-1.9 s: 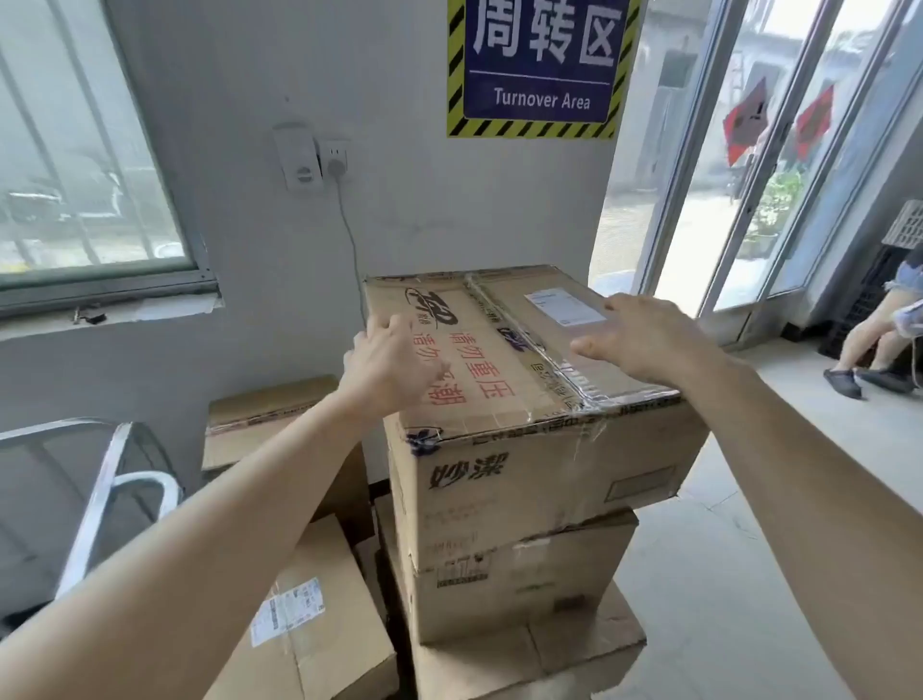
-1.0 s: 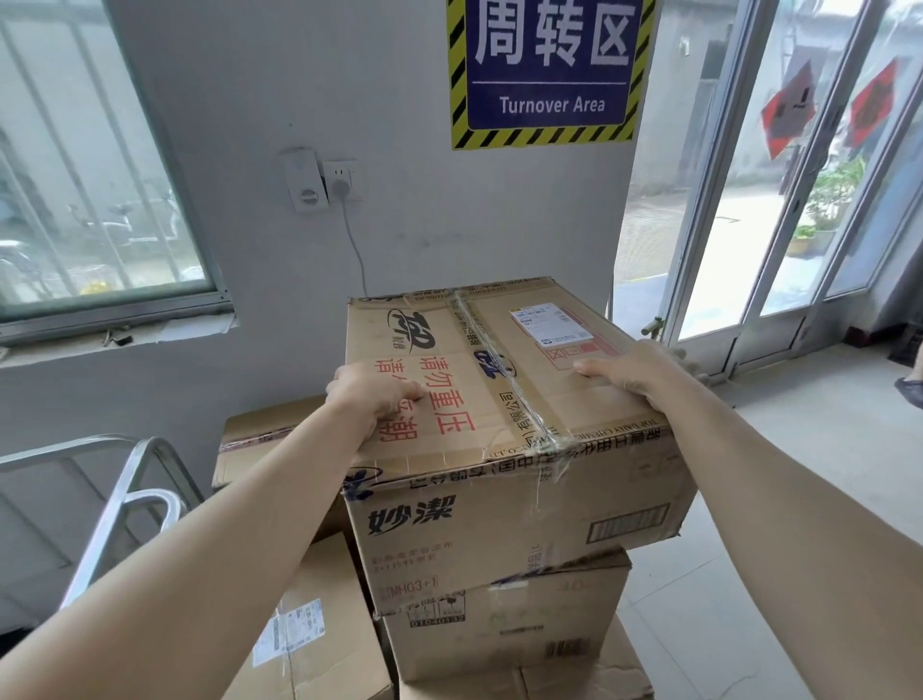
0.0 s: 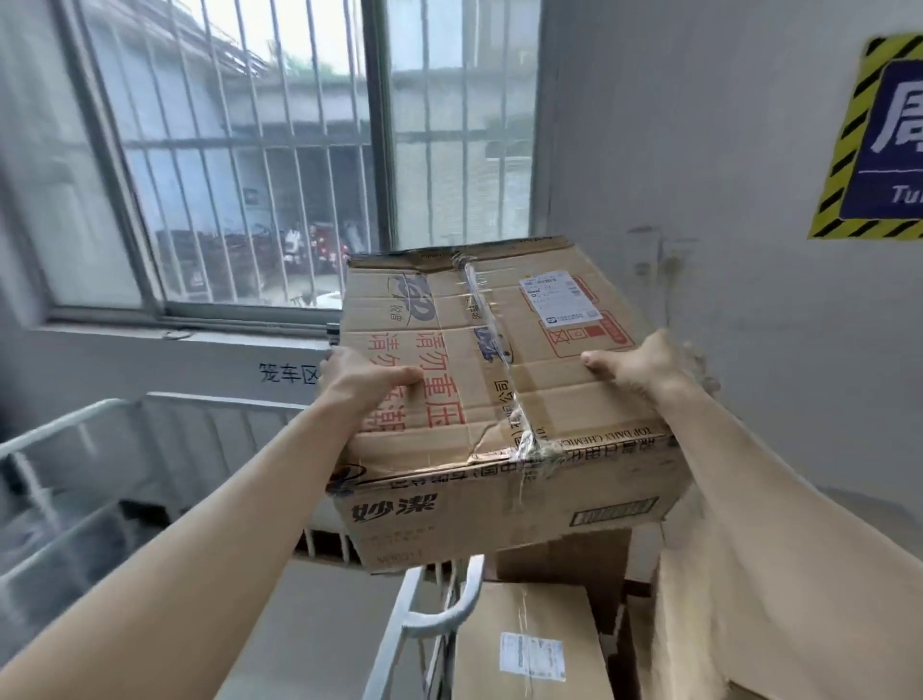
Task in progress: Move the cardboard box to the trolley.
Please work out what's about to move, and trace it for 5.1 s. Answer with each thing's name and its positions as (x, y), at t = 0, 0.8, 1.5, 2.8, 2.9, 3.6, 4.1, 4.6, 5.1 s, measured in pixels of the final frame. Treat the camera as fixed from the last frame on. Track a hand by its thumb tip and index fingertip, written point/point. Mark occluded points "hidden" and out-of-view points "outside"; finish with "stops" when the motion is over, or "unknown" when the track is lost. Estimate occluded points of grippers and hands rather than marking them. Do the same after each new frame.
cardboard box with TOP logo and red text: (502, 387) (239, 455) (203, 514) (164, 652) (164, 655) (217, 599) stops
left hand: (435, 367)/(393, 369) (126, 457)/(85, 470) (93, 501)/(61, 521) (71, 660)/(37, 672) (77, 666)/(53, 679) (129, 632)/(128, 637) (123, 552)/(138, 544) (162, 407)/(168, 383) (315, 356)/(321, 312)
right hand: (580, 348)/(632, 356) (271, 409)/(327, 393) (208, 458)/(254, 444) (176, 592)/(200, 569) (181, 596)/(203, 576) (203, 606)/(214, 608) (177, 541)/(187, 538) (184, 410)/(196, 381) (347, 364)/(362, 309)

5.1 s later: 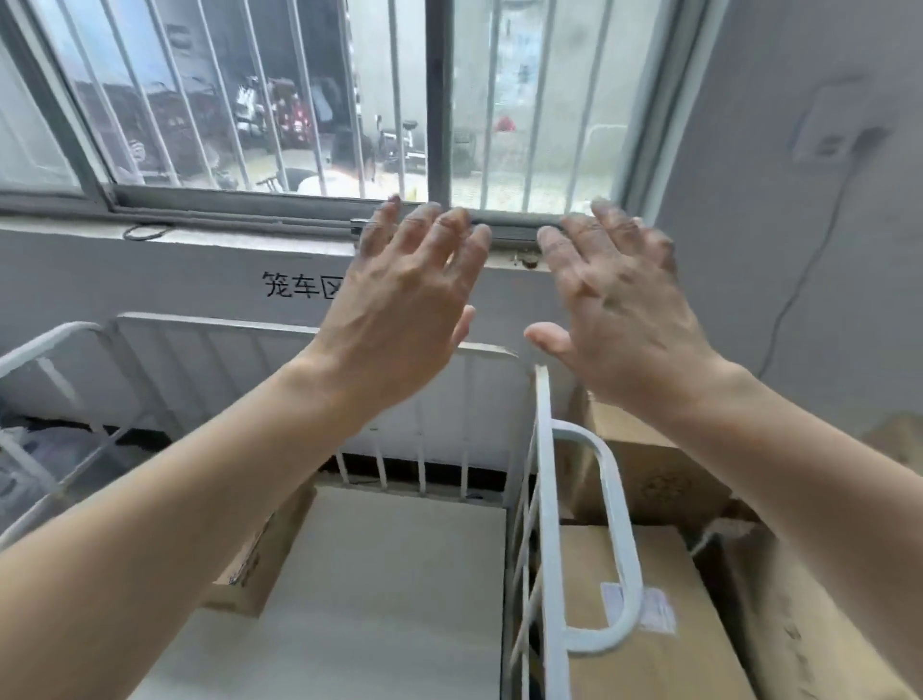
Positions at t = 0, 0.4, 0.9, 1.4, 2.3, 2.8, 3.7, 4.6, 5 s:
cardboard box with green text and red 40: hidden outside outside outside outside outside (390, 378) (213, 462) (163, 530)
left hand: (459, 311)/(467, 226) (716, 372)/(783, 276) outside outside outside outside (319, 587)/(37, 610) (65, 527)/(1, 572) (16, 554)/outside
right hand: (521, 326)/(543, 218) (813, 413)/(894, 280) outside outside outside outside (624, 432)/(678, 330) (197, 427)/(256, 375) (115, 474)/(163, 435)

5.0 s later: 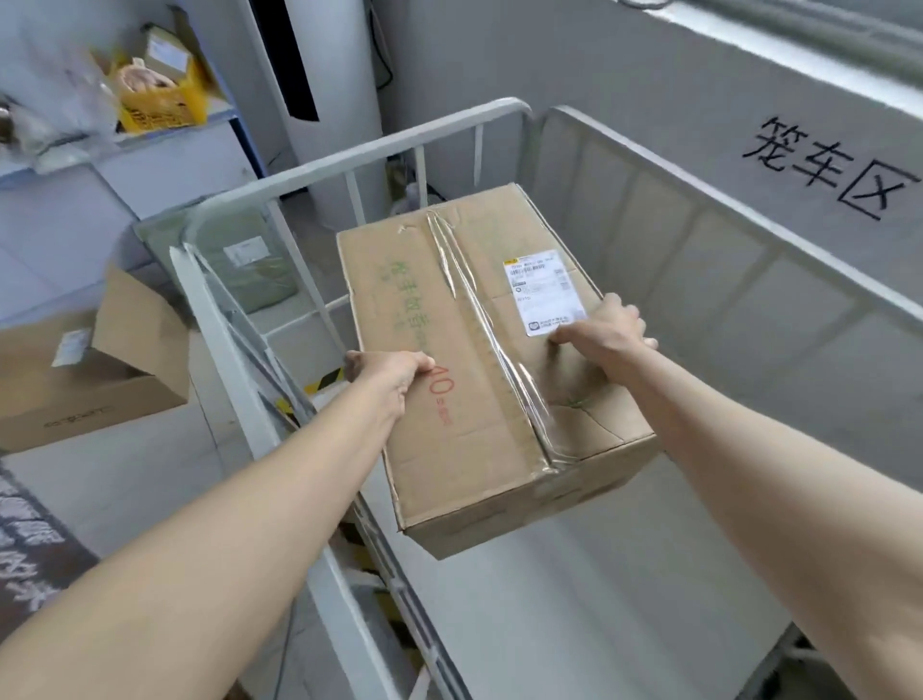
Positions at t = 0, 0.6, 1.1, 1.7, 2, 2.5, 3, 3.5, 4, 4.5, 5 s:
cardboard box with green text and red 40: (493, 361) (428, 394) (393, 414) (391, 426) (417, 427) (415, 444) (433, 451) stops
left hand: (443, 358)/(378, 358) (374, 393)/(342, 400) (334, 396)/(300, 430) (329, 405)/(296, 430) (358, 416)/(339, 425) (392, 416)/(382, 424) (440, 346)/(437, 329) (922, 378)/outside unknown
right hand: (548, 330)/(600, 307) (466, 365)/(491, 348) (441, 362)/(460, 341) (436, 381)/(456, 364) (452, 386)/(472, 370) (452, 403)/(455, 389) (486, 339)/(487, 319) outside unknown

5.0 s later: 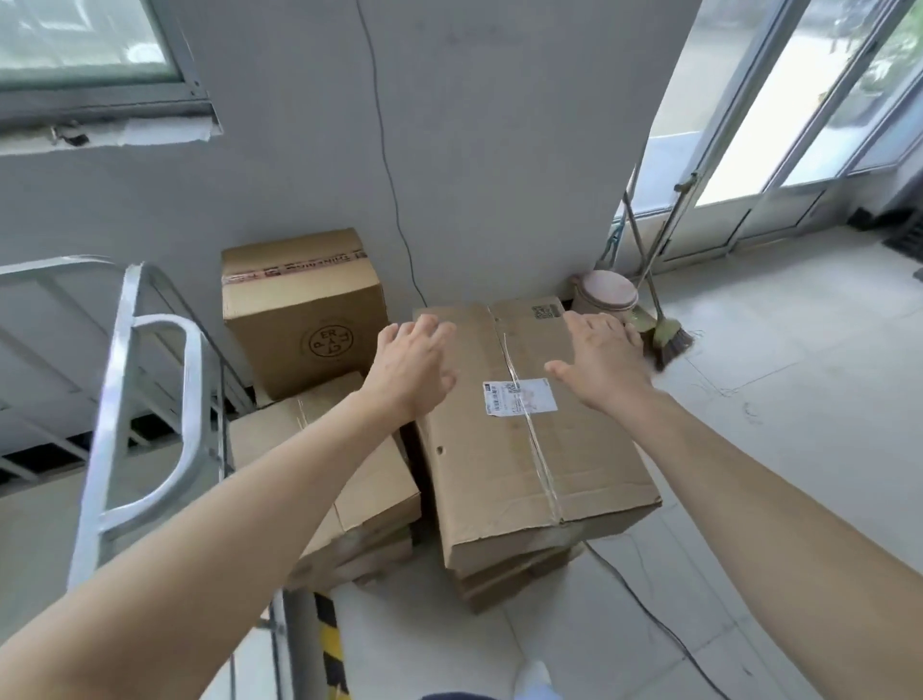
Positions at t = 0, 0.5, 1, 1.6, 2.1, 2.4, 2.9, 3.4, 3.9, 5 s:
wide plain cardboard box with QR code and label: (531, 421) (531, 421) (521, 412) (545, 408) (537, 315) (422, 264) outside outside outside (4, 553)
left hand: (456, 364)/(452, 321) (481, 406)/(458, 383) (480, 419)/(426, 396) (496, 391)/(440, 407) (473, 302)/(385, 326) (313, 256)/(153, 310) unknown
right hand: (546, 359)/(565, 319) (572, 390)/(584, 364) (563, 406)/(605, 383) (589, 379)/(631, 377) (600, 279)/(649, 271) (493, 209)/(541, 201) outside outside outside outside/(18, 455)

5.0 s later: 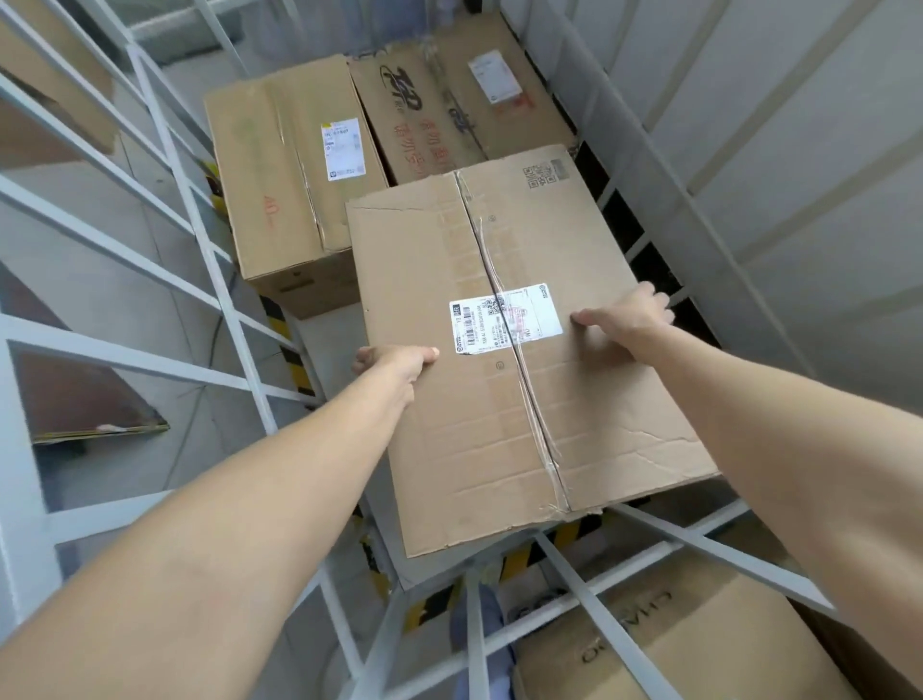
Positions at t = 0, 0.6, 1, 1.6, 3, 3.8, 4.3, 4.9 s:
wide plain cardboard box with QR code and label: (519, 349) (515, 365) (544, 345) (557, 320) stops
left hand: (440, 344)/(372, 354) (445, 366)/(407, 371) (483, 356)/(461, 362) (530, 310)/(505, 298) unknown
right hand: (570, 311)/(641, 296) (566, 328)/(618, 311) (595, 309)/(636, 286) (589, 283)/(616, 256) unknown

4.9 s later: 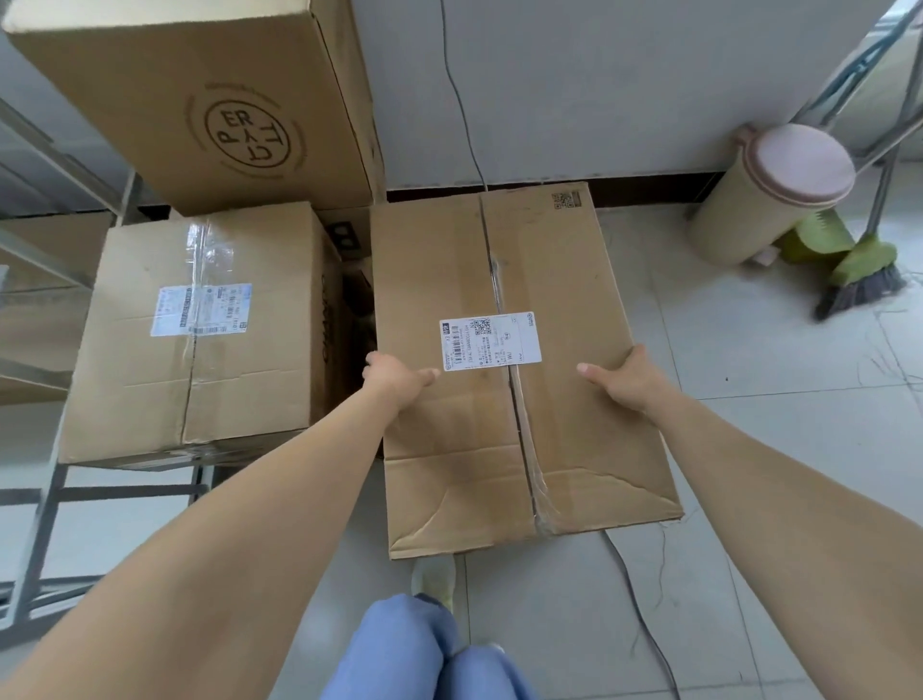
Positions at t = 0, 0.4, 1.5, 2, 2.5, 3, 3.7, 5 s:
plain taped cardboard box with QR code and label: (512, 368) (515, 374) hidden hidden hidden hidden outside outside

